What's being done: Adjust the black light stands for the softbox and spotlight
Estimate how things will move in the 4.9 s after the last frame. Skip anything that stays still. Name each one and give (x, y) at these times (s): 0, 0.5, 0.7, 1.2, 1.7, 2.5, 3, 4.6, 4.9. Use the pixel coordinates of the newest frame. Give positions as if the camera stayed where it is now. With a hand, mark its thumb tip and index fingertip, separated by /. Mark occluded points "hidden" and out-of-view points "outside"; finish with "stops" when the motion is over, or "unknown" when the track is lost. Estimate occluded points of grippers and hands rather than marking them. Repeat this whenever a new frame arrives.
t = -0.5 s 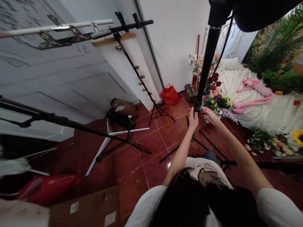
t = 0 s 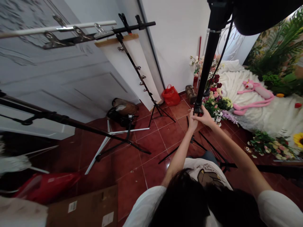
black light stand with softbox: (199, 98) (200, 95) (201, 92) (202, 91) (201, 92) (200, 92) (201, 92) (200, 93) (199, 94)
left hand: (197, 113)/(197, 109) (196, 111)/(197, 108) (198, 109)/(198, 105) (196, 104)/(199, 112) (195, 105)/(199, 113) (195, 104)/(199, 113) (195, 104)/(199, 113) (197, 108)/(199, 110) (197, 124)/(192, 119)
right hand: (191, 116)/(194, 106) (188, 105)/(190, 103) (191, 97)/(192, 94) (193, 104)/(195, 92) (200, 114)/(197, 110) (198, 108)/(199, 109) (199, 109)/(199, 109) (201, 112)/(202, 112) (224, 125)/(224, 124)

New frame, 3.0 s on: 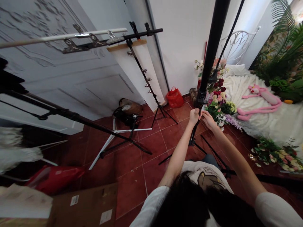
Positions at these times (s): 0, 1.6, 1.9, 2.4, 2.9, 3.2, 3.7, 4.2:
black light stand with spotlight: (289, 183) (289, 183) (289, 183) (289, 183) outside outside outside outside
left hand: (196, 108)/(200, 117) (198, 112)/(201, 114) (198, 128)/(193, 123) (224, 134)/(218, 129) outside outside outside outside
right hand: (201, 113)/(201, 112) (203, 116)/(204, 116) (225, 130)/(225, 129) (271, 168)/(269, 166) (291, 191)/(281, 185) (300, 196)/(290, 193) outside/(293, 204) outside/(291, 201)

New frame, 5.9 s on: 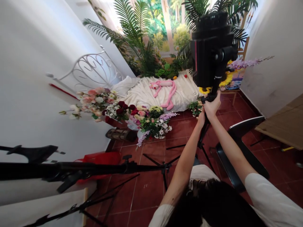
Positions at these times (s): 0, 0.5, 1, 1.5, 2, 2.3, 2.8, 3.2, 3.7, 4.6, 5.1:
black light stand with spotlight: (213, 93) (211, 102) (211, 102) (209, 105) (210, 106) (210, 106) (210, 106) (210, 106) (210, 105) (204, 122) (204, 122)
right hand: (205, 95)/(211, 91) (201, 105)/(207, 102) (202, 106)/(208, 103) (209, 124)/(214, 126) (212, 119)/(215, 129) (212, 119)/(215, 129) (213, 121)/(218, 126) (207, 121)/(216, 125) (206, 120)/(216, 126) (212, 122)/(211, 130) (169, 134)/(175, 140)

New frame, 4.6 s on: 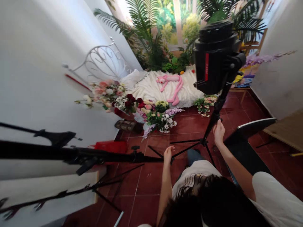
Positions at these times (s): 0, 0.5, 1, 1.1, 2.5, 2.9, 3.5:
black light stand with softbox: (90, 156) (90, 156) (96, 149) (96, 150) (101, 142) (101, 144) (97, 146)
left hand: (171, 144)/(173, 147) (130, 162)/(132, 160) (124, 155)/(133, 150) (123, 156)/(133, 151) stops
right hand: (220, 120)/(218, 129) (175, 129)/(181, 136) (142, 148)/(154, 149) (135, 151)/(148, 151) (130, 147)/(138, 142) (126, 148)/(134, 145) (128, 149)/(136, 147)

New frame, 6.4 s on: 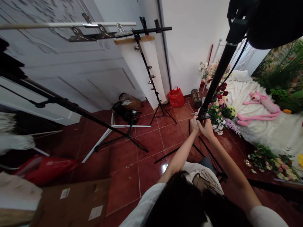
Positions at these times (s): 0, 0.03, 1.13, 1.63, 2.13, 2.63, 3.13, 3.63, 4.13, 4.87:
black light stand with softbox: (207, 101) (207, 101) (206, 101) (207, 101) (206, 102) (207, 102) (206, 103) (206, 103) (206, 103) (202, 108)
right hand: (198, 121)/(200, 117) (198, 121)/(201, 117) (205, 112)/(204, 112) (202, 113)/(203, 113) (207, 117)/(201, 117) (207, 117)/(205, 112) (206, 114)/(207, 115) (204, 112)/(209, 116) (210, 126)/(212, 128) (267, 182)/(266, 183)

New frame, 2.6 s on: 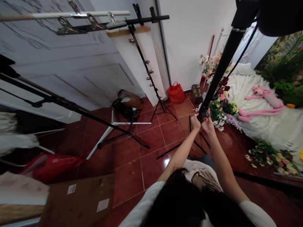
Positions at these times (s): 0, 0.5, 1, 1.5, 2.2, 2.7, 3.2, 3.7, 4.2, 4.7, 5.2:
black light stand with softbox: (208, 99) (207, 100) (207, 100) (208, 100) (202, 106) stops
black light stand with spotlight: (282, 186) (282, 186) (282, 186) (282, 186) (282, 186) outside outside outside outside outside outside
left hand: (197, 114)/(199, 116) (197, 113)/(200, 116) (196, 114)/(199, 116) (193, 118)/(199, 117) (257, 149)/(258, 151) outside outside outside outside outside outside
right hand: (208, 114)/(206, 109) (206, 112)/(208, 112) (205, 109)/(210, 113) (212, 123)/(213, 125) (269, 180)/(267, 180) (294, 204)/(280, 198) (295, 200)/(286, 199) outside/(292, 210) (296, 196)/(293, 211) outside outside

